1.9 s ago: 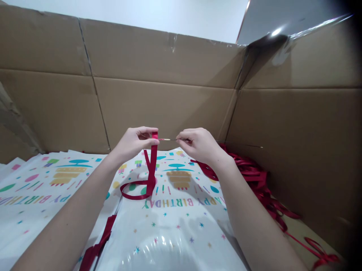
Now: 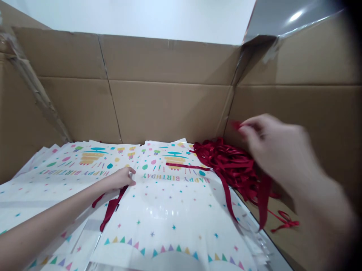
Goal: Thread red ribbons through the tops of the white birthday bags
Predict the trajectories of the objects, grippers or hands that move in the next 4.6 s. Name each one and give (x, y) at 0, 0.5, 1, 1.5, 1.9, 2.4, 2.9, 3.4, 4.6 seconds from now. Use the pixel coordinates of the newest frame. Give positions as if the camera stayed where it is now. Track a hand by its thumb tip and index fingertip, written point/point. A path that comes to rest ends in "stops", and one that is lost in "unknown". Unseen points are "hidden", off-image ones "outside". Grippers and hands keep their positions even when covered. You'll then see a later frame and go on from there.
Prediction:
red ribbon: (249, 188) (222, 207) (220, 202) (219, 199) (219, 198) (221, 202) (220, 200) (220, 198) (222, 202)
long metal threading needle: (257, 134) (213, 164) (189, 180) (189, 182) (189, 184) (189, 184) (188, 183) (188, 180) (188, 184)
white birthday bag: (170, 199) (140, 183) (159, 173) (154, 165) (155, 163) (155, 164) (154, 162) (157, 162) (159, 163)
left hand: (135, 182)/(136, 174) (109, 156)/(108, 156) (149, 162)/(150, 159) (174, 184)/(176, 180) (177, 183)/(175, 183) (180, 184)/(177, 183) (179, 181)/(176, 184) (178, 176)/(176, 183) (179, 178)/(177, 185)
right hand: (237, 133)/(232, 138) (198, 170)/(197, 173) (190, 178)/(192, 182) (191, 182)/(192, 185) (193, 182)/(191, 183) (192, 182)/(191, 183) (193, 182)/(192, 183) (192, 179)/(192, 182) (194, 182)/(191, 184)

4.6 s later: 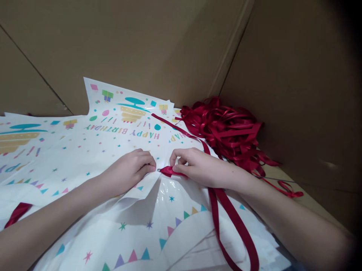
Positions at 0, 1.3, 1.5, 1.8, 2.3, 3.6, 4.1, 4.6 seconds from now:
red ribbon: (219, 196) (209, 193) (206, 192) (214, 198) (208, 201) (182, 170) (190, 164) (197, 167)
long metal threading needle: (169, 171) (179, 168) (182, 168) (186, 168) (182, 170) hidden (188, 176) (188, 176)
white birthday bag: (118, 145) (125, 147) (124, 146) stops
left hand: (154, 164)/(154, 173) (155, 180)/(166, 172) (153, 181)/(166, 173) (146, 179)/(160, 173) stops
right hand: (177, 167)/(173, 171) (189, 166)/(189, 171) (195, 172)/(196, 174) (213, 174)/(216, 174) (195, 171)/(197, 176) (187, 169)/(192, 177) (191, 169)/(184, 161) (207, 163)/(218, 171)

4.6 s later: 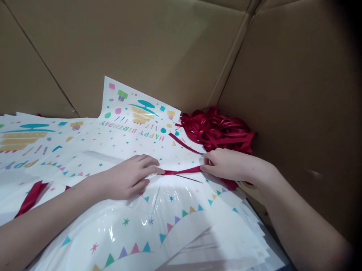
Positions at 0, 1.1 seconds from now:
red ribbon: (195, 170) (193, 180)
right hand: (205, 167)/(214, 174) (206, 176)/(199, 174)

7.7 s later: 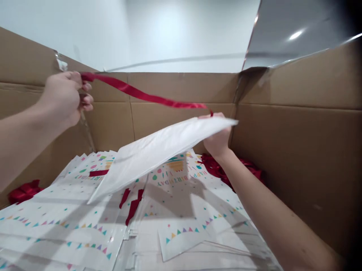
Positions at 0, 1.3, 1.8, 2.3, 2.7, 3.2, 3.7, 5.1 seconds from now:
red ribbon: (144, 96) (187, 193) (217, 188) (272, 247) (208, 215) (207, 218) (206, 216) (204, 216)
long metal threading needle: (164, 61) (239, 224) (285, 231) (361, 241) (259, 242) (267, 240) (269, 248) (267, 248)
white birthday bag: (158, 151) (169, 177) (167, 179) (168, 178) (165, 178) (164, 178) (165, 178) (168, 177)
left hand: (84, 83)/(82, 84) (186, 167)/(182, 175) (181, 183)/(185, 182) (185, 199)/(189, 200) (191, 209)/(189, 206) (192, 209)/(190, 208) (192, 204)/(190, 208) (192, 202)/(191, 209)
right hand: (204, 131)/(199, 131) (193, 177)/(192, 176) (253, 166)/(250, 174) (303, 208)/(302, 215) (209, 211)/(209, 222) (212, 214)/(213, 225) stops

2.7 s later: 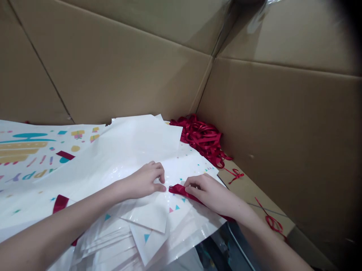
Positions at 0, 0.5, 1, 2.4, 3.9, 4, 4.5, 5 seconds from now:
red ribbon: (186, 192) (183, 193) (182, 191) (180, 191) (194, 200) (194, 200) (187, 194) (188, 190)
long metal threading needle: (238, 207) (242, 202) (243, 208) (239, 207) (197, 186) (198, 186) (198, 185) (193, 186)
white birthday bag: (127, 160) (126, 160) (128, 159) (132, 157) (139, 158) stops
left hand: (166, 189)/(163, 185) (166, 188)/(163, 186) (166, 181)/(163, 186) (167, 180)/(164, 187) (157, 191)/(167, 175) stops
right hand: (187, 187)/(188, 198) (188, 188)/(190, 199) (187, 187)/(186, 198) (187, 187)/(187, 198) (212, 186)/(206, 187) (213, 187)/(208, 189) (219, 188)/(212, 187) (208, 200)/(201, 196)

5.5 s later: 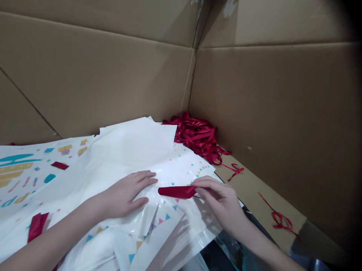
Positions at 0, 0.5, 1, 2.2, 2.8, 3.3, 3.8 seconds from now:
red ribbon: (178, 192) (182, 196) (170, 193) (158, 192) (118, 195) (81, 197) (85, 196)
long metal threading needle: (198, 196) (213, 205) (186, 191) hidden hidden hidden hidden
white birthday bag: (122, 166) (123, 163) (121, 163) (119, 164) (139, 177) (149, 170) (151, 170)
left hand: (148, 199)/(158, 181) (147, 199)/(158, 182) (147, 200)/(158, 181) (147, 189)/(155, 178) (114, 153)/(118, 158) (88, 192)/(89, 195) (82, 199)/(75, 202)
right hand: (196, 186)/(190, 186) (222, 206)/(215, 202) (192, 191)/(191, 197) (160, 188)/(164, 195) (183, 174)/(196, 178) (188, 158)/(198, 163) unknown

